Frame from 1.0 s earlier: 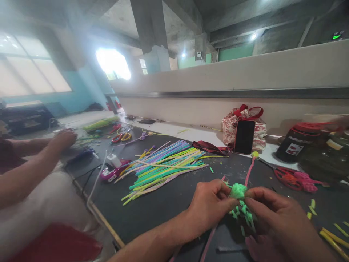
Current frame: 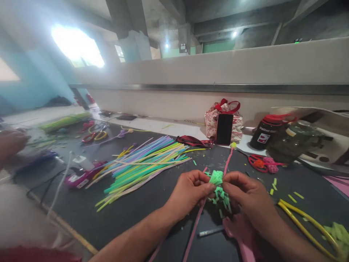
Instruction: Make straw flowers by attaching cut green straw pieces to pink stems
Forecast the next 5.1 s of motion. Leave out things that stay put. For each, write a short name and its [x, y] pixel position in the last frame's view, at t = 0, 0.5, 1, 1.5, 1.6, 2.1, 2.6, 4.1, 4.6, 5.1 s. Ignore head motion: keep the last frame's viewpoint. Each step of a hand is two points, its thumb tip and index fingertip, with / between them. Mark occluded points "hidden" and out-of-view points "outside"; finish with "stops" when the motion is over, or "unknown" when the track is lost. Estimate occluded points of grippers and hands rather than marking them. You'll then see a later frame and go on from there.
right hand: [221, 183]/[221, 187] [219, 184]/[220, 186] [220, 183]/[221, 189] [221, 182]/[221, 183] [222, 181]/[222, 178] [221, 185]/[220, 186] [223, 185]/[222, 185] [221, 179]/[220, 187] [226, 179]/[223, 175] [225, 186]/[222, 186]

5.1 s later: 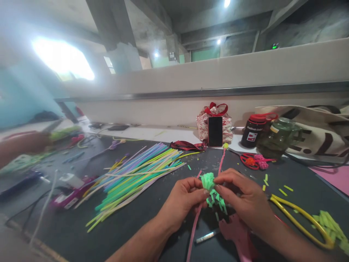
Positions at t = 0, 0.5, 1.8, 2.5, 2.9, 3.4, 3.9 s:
green straw flower on a pink stem: [208, 181] [209, 185] [217, 196] [211, 184] [212, 186] [210, 186] [213, 190]
left hand: [211, 192]/[207, 195] [210, 196]/[207, 195] [214, 203]/[211, 202] [207, 188]/[206, 196] [208, 189]/[211, 199] [208, 189]/[207, 197] [209, 195]/[211, 204]
right hand: [217, 188]/[214, 188] [216, 190]/[216, 193] [219, 209]/[208, 195] [219, 196]/[212, 174] [216, 191]/[211, 180] [218, 190]/[211, 176] [216, 197]/[210, 190]

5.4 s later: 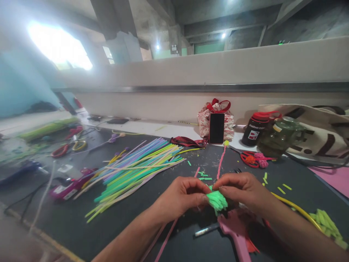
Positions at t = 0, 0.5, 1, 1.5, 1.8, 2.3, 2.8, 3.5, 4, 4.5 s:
green straw flower on a pink stem: [216, 200] [215, 203] [215, 195] [213, 190] [213, 192] [204, 178] [196, 169] [190, 164] [190, 165] [192, 167]
left hand: [211, 199]/[211, 198] [211, 201]/[211, 200] [213, 199]/[212, 194] [208, 196]/[210, 196] [210, 200]/[211, 199] [205, 186]/[203, 190] [196, 174]/[198, 182] [191, 169]/[193, 173] [191, 169]/[191, 177] [193, 170]/[194, 178]
right hand: [218, 191]/[214, 194] [220, 195]/[215, 201] [219, 201]/[210, 196] [216, 200]/[210, 191] [217, 201]/[208, 191] [221, 182]/[215, 179] [220, 181]/[215, 185] unknown

